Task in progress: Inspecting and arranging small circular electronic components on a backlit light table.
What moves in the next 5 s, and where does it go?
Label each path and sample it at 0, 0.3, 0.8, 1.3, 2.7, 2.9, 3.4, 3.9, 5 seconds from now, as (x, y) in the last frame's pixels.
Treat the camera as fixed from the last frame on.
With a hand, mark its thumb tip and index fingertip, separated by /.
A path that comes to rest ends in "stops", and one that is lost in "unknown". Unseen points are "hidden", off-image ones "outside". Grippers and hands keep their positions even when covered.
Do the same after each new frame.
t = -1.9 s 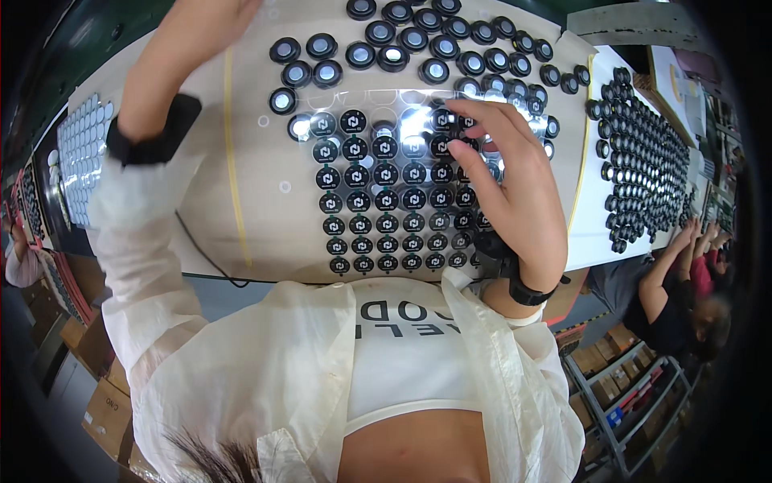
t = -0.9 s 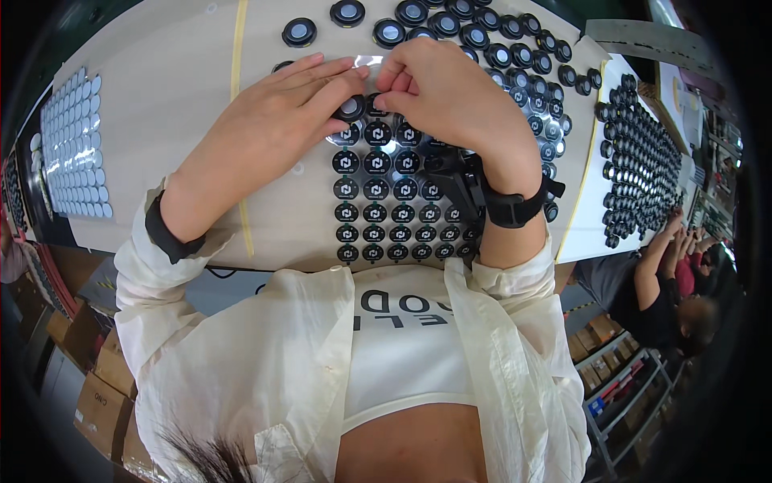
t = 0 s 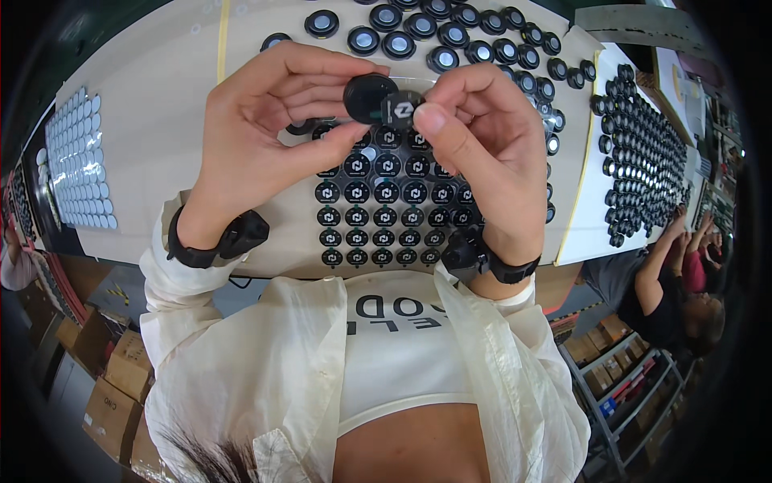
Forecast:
black round component: (368, 98) (389, 95) (387, 91) (382, 85) hidden hidden hidden hidden hidden
black round component: hidden hidden hidden hidden (288, 105) (291, 107) (303, 60) (392, 77) (400, 87)
round black logo sticker: (403, 110) (403, 96) (396, 92) (387, 84) hidden hidden hidden hidden hidden
round black logo sticker: hidden hidden hidden hidden (323, 109) (325, 107) (405, 150) (418, 86) (406, 88)
left hand: (355, 135)/(359, 63) (371, 125)/(370, 62) (370, 121)/(367, 63) (366, 109)/(369, 57) (276, 120)/(302, 75) (282, 121)/(304, 78) (279, 74)/(323, 46) (375, 99)/(397, 46) (384, 117)/(393, 52)
right hand: (419, 123)/(425, 100) (418, 108)/(415, 73) (409, 99)/(409, 67) (399, 97)/(401, 71) (335, 105)/(338, 87) (334, 97)/(341, 85) (414, 152)/(426, 133) (431, 97)/(441, 65) (421, 94)/(431, 76)

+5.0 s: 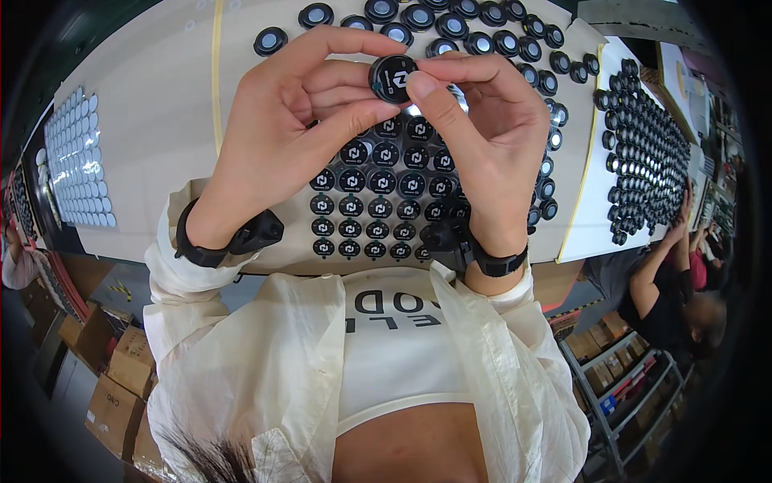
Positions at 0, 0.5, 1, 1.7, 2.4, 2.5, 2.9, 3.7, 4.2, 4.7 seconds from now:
round black logo sticker: hidden hidden hidden hidden hidden hidden (508, 71) (477, 76) (525, 119) (510, 88)
clear sheet of logo stickers: (413, 165) (413, 165) (413, 165) (441, 153) (430, 146) (422, 140) (425, 148) stops
bunch of black round components: hidden hidden outside (423, 23) (424, 24) (406, 25) (367, 28) stops
left hand: (377, 111)/(386, 44) (379, 100)/(391, 43) outside (376, 40)/(405, 14) (428, 11)/(461, 5) (402, 12)/(437, 5) (412, 74)/(460, 41) (430, 110)/(461, 50) (422, 17)/outside outside
right hand: (415, 86)/(425, 68) (409, 88)/(417, 70) (425, 123)/(435, 58) (477, 212)/(541, 133) (454, 193)/(511, 104) (447, 190)/(502, 96) (482, 154)/(507, 82) (485, 69)/(483, 53) (524, 135)/(530, 118) (518, 95)/(517, 79)

